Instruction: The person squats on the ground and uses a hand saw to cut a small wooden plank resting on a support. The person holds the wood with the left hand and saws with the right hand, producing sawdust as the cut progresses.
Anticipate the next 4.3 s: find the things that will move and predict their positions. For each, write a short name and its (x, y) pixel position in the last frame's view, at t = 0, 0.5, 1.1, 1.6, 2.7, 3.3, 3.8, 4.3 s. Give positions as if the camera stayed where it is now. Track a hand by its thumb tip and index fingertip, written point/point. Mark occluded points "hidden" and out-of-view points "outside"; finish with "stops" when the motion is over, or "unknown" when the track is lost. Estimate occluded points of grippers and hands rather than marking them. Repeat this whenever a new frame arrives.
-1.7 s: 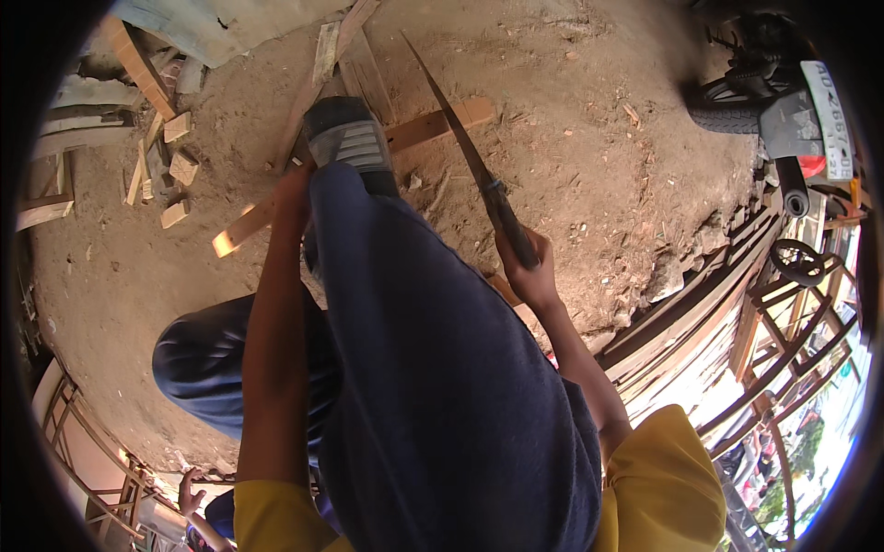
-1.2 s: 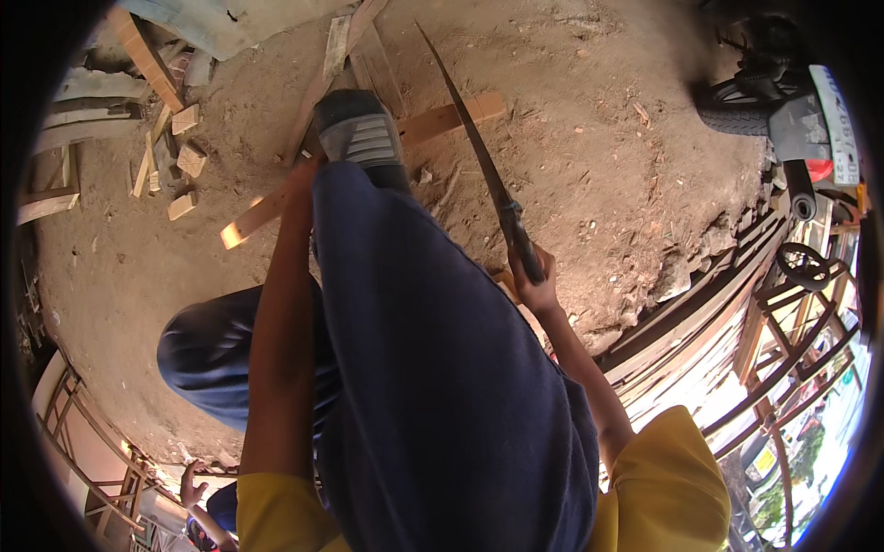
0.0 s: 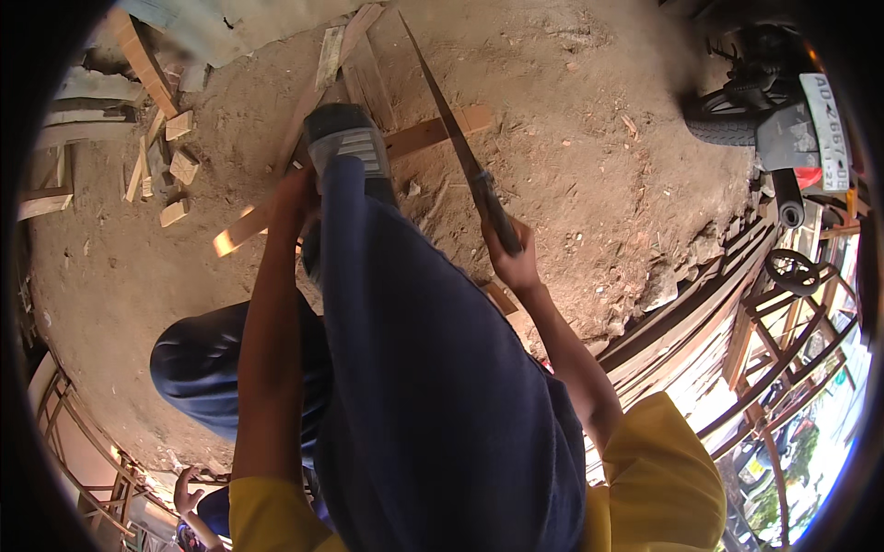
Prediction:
hand saw with dark handle: (461, 145) (472, 152) (481, 191) (489, 219) (476, 168) (468, 151) stops
right hand: (490, 229)/(493, 238) (496, 235)/(498, 244) (504, 279)/(503, 284) (506, 287)/(508, 289) (502, 252)/(503, 259) (493, 228)/(495, 239) stops

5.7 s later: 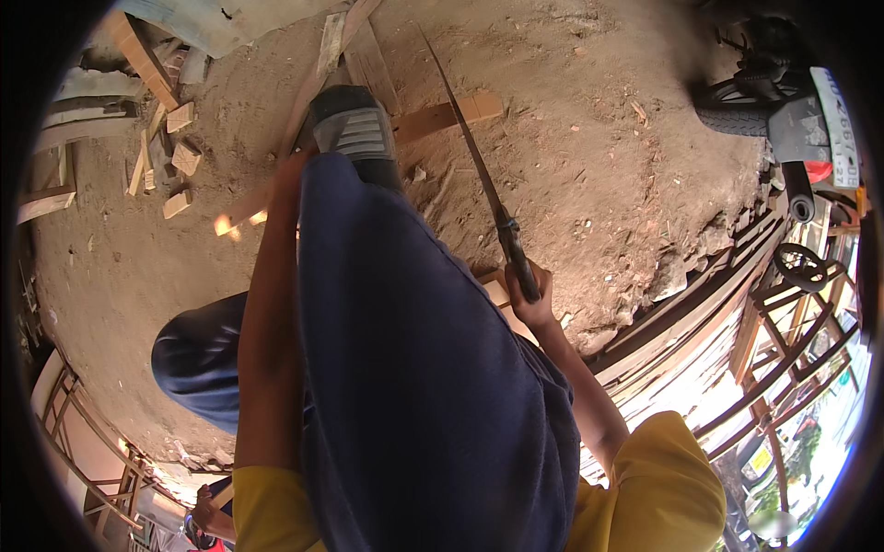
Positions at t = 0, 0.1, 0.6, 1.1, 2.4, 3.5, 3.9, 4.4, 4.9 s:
hand saw with dark handle: (485, 175) (490, 185) (487, 179) (480, 168) (475, 132) (486, 156) (499, 184) (486, 169) (479, 155)
small reddish wooden plank: hidden (408, 126) (408, 128) (405, 127) (407, 122) (406, 102) (409, 111) (408, 119) hidden
right hand: (505, 256)/(507, 262) (511, 268)/(512, 273) (510, 259)/(512, 267) (506, 252)/(509, 259) (500, 209)/(503, 223) (509, 252)/(511, 262) (532, 268)/(535, 277) (509, 248)/(510, 254) (501, 246)/(502, 253)

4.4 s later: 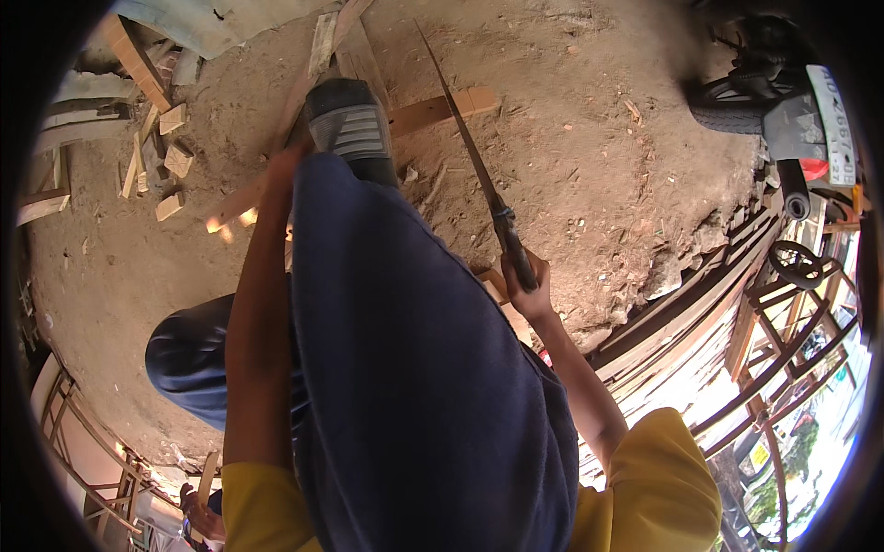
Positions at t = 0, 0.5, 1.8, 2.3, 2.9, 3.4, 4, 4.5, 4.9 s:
hand saw with dark handle: (481, 170) (474, 156) (482, 178) (488, 195) (478, 163) (488, 181) (474, 150) (485, 179) (489, 200)
right hand: (502, 249)/(504, 256) (495, 248)/(496, 254) (503, 260)/(504, 266) (509, 277)/(510, 285) (496, 247)/(497, 256) (506, 261)/(508, 268) (495, 234)/(497, 243) (502, 258)/(503, 266) (508, 279)/(511, 289)

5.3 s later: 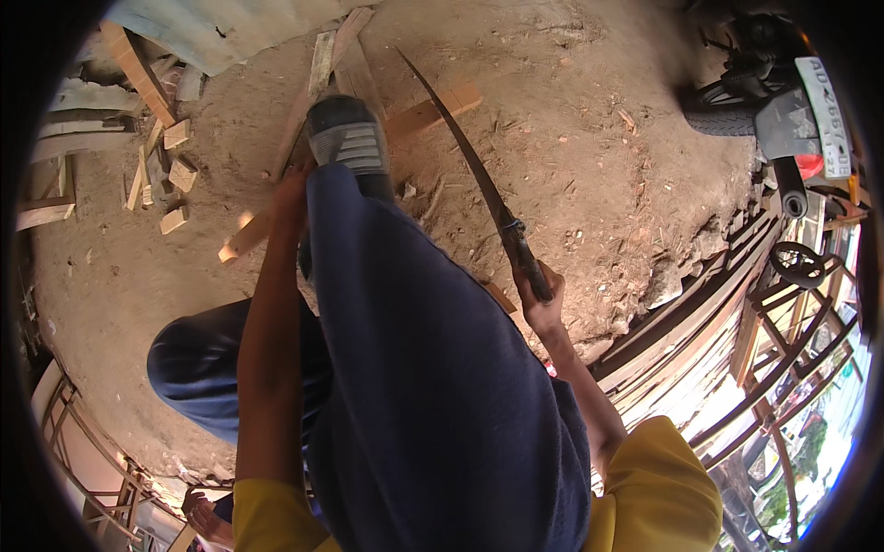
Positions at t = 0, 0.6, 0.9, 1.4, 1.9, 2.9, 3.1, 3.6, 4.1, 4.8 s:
hand saw with dark handle: (486, 184) (475, 157) (466, 151) (458, 148) (460, 147) (461, 150) (461, 150) (457, 141) (457, 139) (473, 176)
small reddish wooden plank: (399, 127) (402, 149) stops
left hand: (320, 183)/(315, 154) (323, 199)/(320, 177) (324, 192)/(318, 168) (318, 194)/(312, 174) stops
right hand: (519, 271)/(521, 279) (504, 251)/(504, 257) (493, 237)/(494, 244) (482, 231)/(485, 241) (484, 230)/(488, 241) (483, 232)/(487, 243) (483, 227)/(486, 240) (483, 226)/(485, 238) (479, 220)/(483, 234) (497, 259)/(500, 269)

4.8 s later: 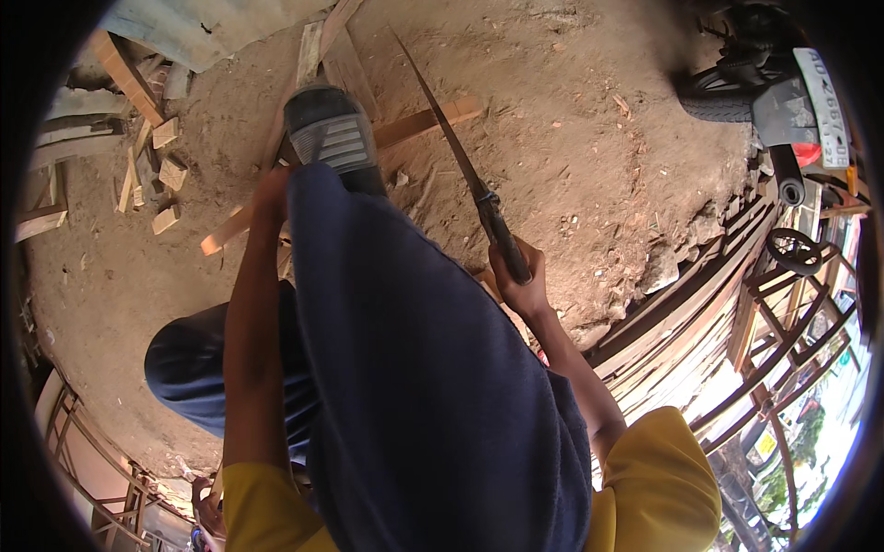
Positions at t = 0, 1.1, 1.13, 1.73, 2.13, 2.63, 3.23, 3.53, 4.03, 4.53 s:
hand saw with dark handle: (466, 163) (458, 144) (462, 156) (466, 167) (467, 167) (464, 162) (453, 133) (463, 160) (470, 174) (467, 174)
right hand: (492, 247)/(495, 257) (487, 229)/(487, 233) (490, 238)/(491, 242) (488, 243)/(492, 254) (492, 246)/(495, 256) (487, 238)/(492, 252) (481, 214)/(485, 226) (489, 241)/(495, 252) (498, 253)/(500, 262) (489, 253)/(493, 261)

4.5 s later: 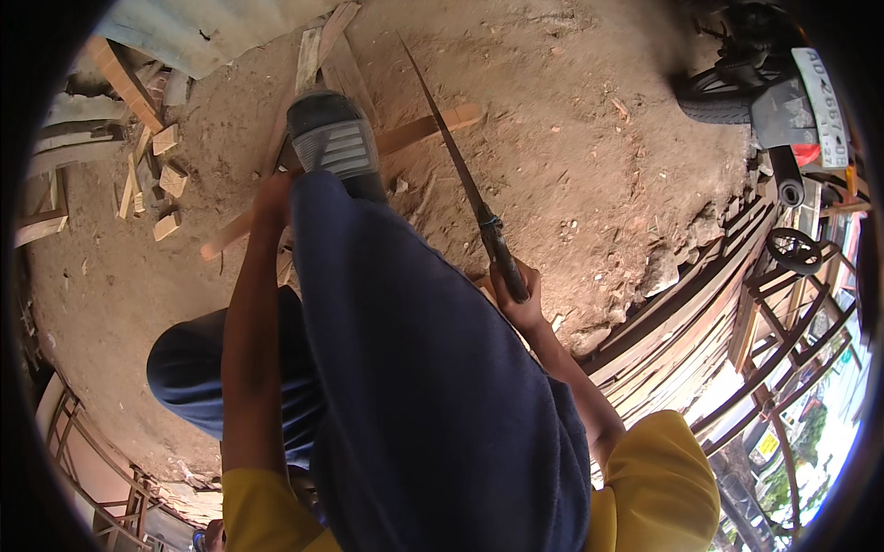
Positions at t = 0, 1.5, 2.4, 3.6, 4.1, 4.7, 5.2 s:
hand saw with dark handle: (467, 181) (468, 186) (474, 193) (487, 181) (442, 117) (457, 148) (461, 150)
right hand: (489, 259)/(493, 267) (497, 269)/(499, 276) (499, 271)/(499, 278) (529, 264)/(534, 281) (473, 198)/(477, 209) (488, 229)/(490, 238) (490, 233)/(492, 242)

